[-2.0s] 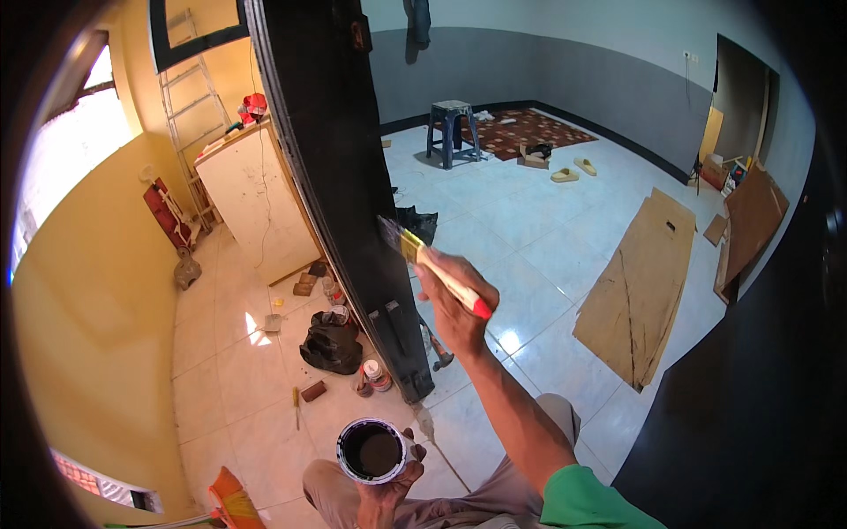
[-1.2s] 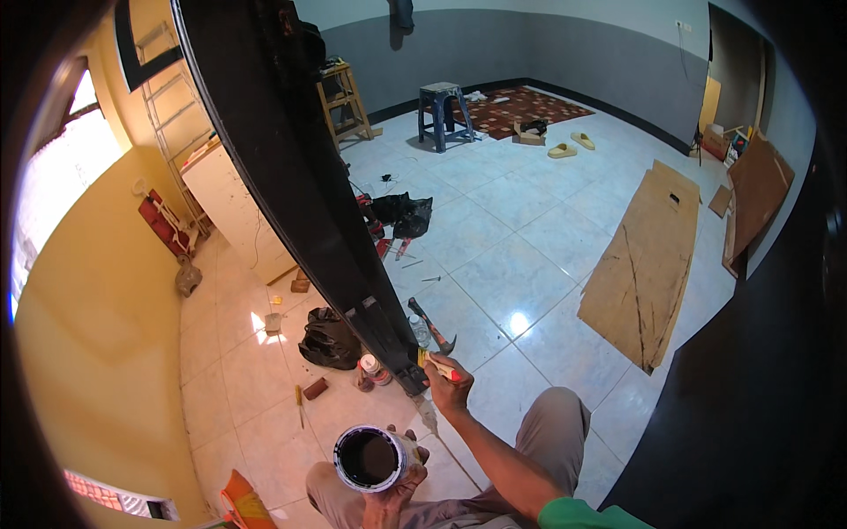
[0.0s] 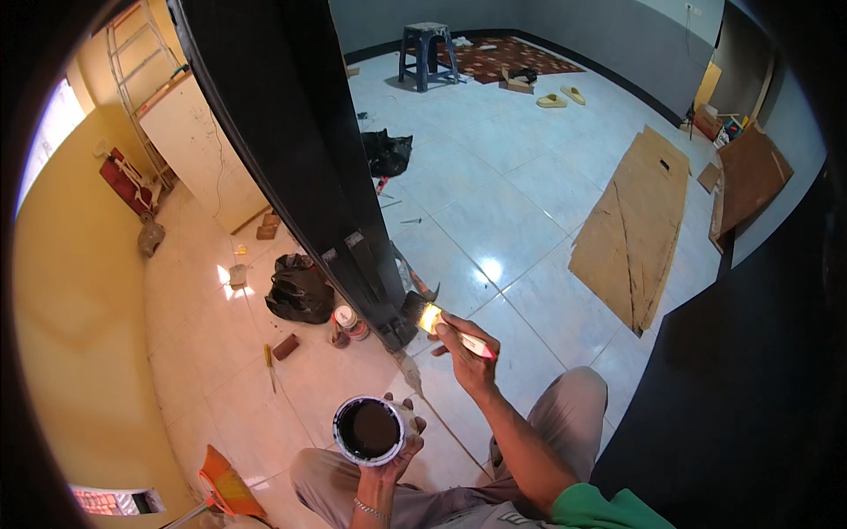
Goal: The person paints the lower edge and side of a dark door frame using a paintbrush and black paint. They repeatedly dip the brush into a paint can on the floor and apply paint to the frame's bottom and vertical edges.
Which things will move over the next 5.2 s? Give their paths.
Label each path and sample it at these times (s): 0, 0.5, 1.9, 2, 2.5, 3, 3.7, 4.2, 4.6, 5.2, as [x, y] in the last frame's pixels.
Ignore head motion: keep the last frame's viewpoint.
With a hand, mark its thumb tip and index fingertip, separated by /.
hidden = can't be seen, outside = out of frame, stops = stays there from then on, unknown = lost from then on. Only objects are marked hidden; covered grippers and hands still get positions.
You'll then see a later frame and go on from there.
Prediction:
paintbrush with red-tipped wooden handle: [446, 327] [489, 338] [535, 304] [538, 303] [552, 284] [530, 312] [522, 341] [526, 346] [568, 345] [482, 266]
open can of black paint: [372, 430] [448, 392] [508, 320] [509, 319] stops
left hand: [358, 415]/[388, 397] [417, 381]/[456, 369] [482, 451]/[471, 431] [489, 455]/[482, 428] [502, 449]/[501, 426] [491, 452]/[495, 426] [489, 328]/[512, 347] [481, 326]/[510, 345] [494, 366]/[500, 376] [295, 422]/[264, 406]
right hand: [440, 332]/[441, 315] [482, 346]/[476, 331] [517, 338]/[510, 309] [519, 338]/[513, 307] [546, 270]/[552, 284] [526, 312]/[528, 310] [520, 345]/[520, 334] [522, 349]/[524, 339] [564, 348]/[566, 343] [495, 264]/[481, 255]

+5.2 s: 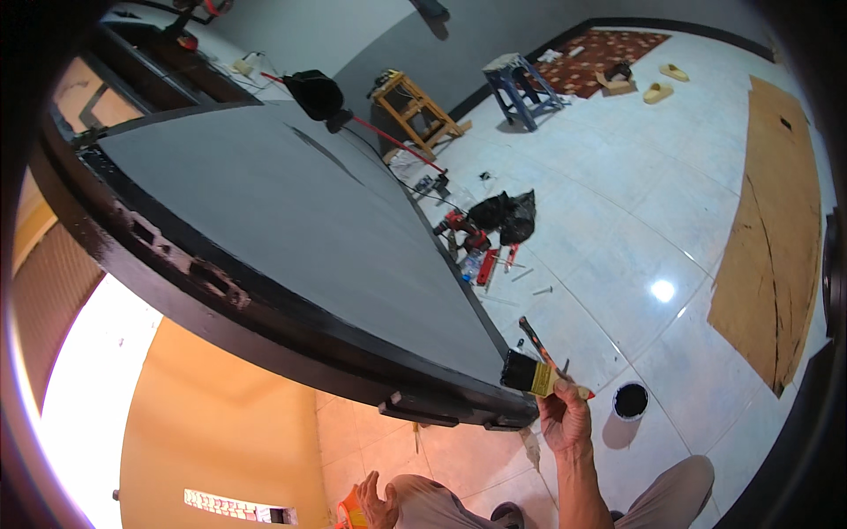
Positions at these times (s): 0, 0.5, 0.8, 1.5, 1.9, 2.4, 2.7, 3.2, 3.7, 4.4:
paintbrush with red-tipped wooden handle: [551, 382] [559, 392] [560, 428] [367, 310] [238, 218] [135, 127] [130, 144] [129, 151] [121, 156] [129, 177]
left hand: [396, 486]/[376, 472] [375, 489]/[378, 490] outside outside outside outside outside outside outside outside
right hand: [562, 382]/[555, 367] [563, 391]/[564, 380] [563, 430]/[567, 417] [343, 299]/[378, 304] [217, 222]/[251, 224] [125, 128]/[135, 144] [133, 133]/[125, 159] [129, 144]/[125, 165] [117, 150]/[121, 170] [124, 170]/[134, 187]

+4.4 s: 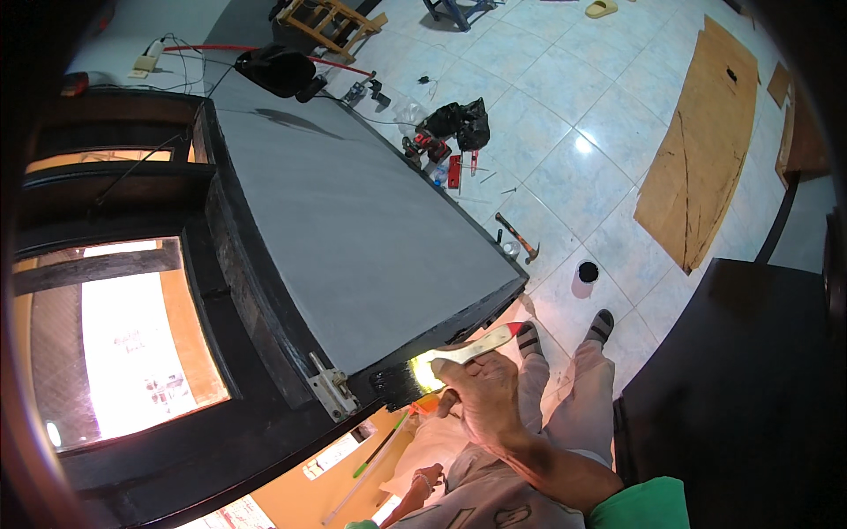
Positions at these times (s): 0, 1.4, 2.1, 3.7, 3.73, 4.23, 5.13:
paintbrush with red-tipped wooden handle: [447, 362] [444, 361] [443, 404] [483, 332] [492, 327] [517, 317] [523, 305]
left hand: [440, 466]/[442, 473] [443, 467]/[444, 474] [438, 460]/[440, 466] [521, 418]/[506, 413] [524, 416]/[508, 410] [540, 399]/[527, 381] [541, 400]/[529, 380]
right hand: [435, 364]/[432, 361] [431, 362]/[429, 349] [433, 422]/[430, 404] [471, 332]/[471, 328] [483, 327]/[483, 324] [514, 313]/[512, 310] [517, 306]/[519, 300]

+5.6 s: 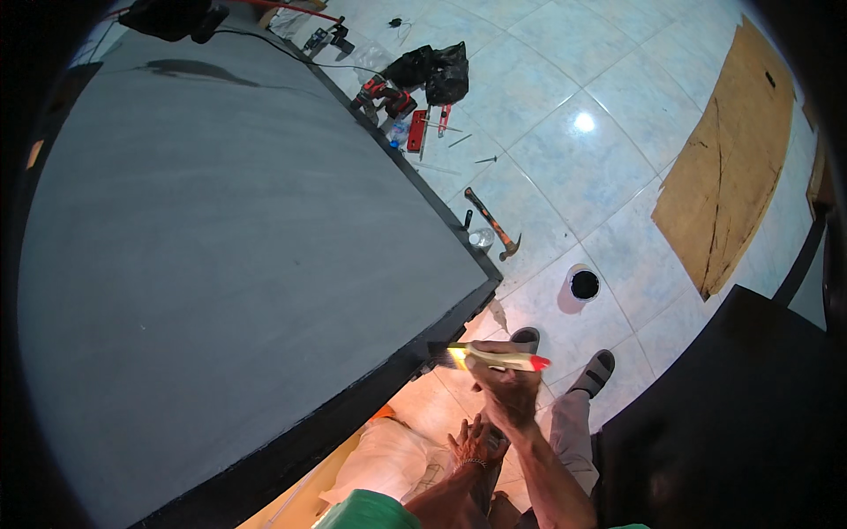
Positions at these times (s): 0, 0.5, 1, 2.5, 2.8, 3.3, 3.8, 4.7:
paintbrush with red-tipped wooden handle: [483, 358] [491, 351] [502, 330] [513, 297] [499, 305] [531, 282] [533, 282] [519, 290]
right hand: [464, 364]/[473, 350] [479, 361]/[482, 348] [488, 328]/[490, 324] [503, 295]/[504, 294] [491, 307]/[493, 299] [524, 280]/[523, 279] [526, 279]/[528, 276] [519, 286]/[519, 287]

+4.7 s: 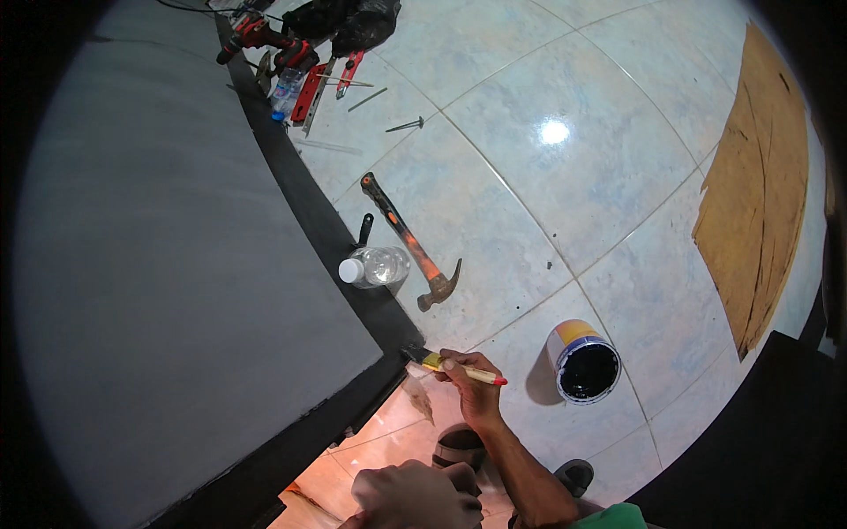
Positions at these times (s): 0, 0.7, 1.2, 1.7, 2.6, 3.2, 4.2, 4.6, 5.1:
paintbrush with red-tipped wooden handle: [453, 366] [457, 368] [452, 361] [453, 365] [443, 376] [450, 358] [436, 348] [439, 342] [455, 341]
right hand: [453, 360]/[453, 359] [455, 361]/[452, 361] [448, 352]/[446, 354] [451, 357]/[450, 358] [440, 370]/[444, 369] [447, 351]/[450, 352] [436, 352]/[438, 345] [434, 347]/[437, 342] [446, 343]/[448, 338]

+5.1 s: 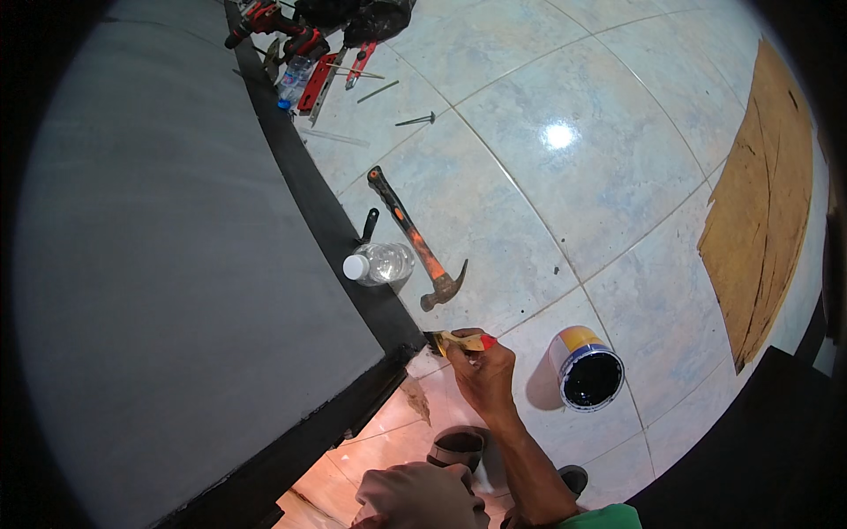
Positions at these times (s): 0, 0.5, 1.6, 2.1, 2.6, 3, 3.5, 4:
paintbrush with red-tipped wooden handle: [458, 343] [432, 338] [433, 341] [457, 354] [457, 355] [452, 361] [455, 379] [456, 356]
right hand: [448, 344]/[450, 339] [426, 345]/[431, 340] [426, 347]/[431, 341] [447, 364]/[453, 348] [455, 364]/[459, 349] [448, 372]/[451, 356] [448, 390]/[453, 370] [455, 363]/[458, 350]

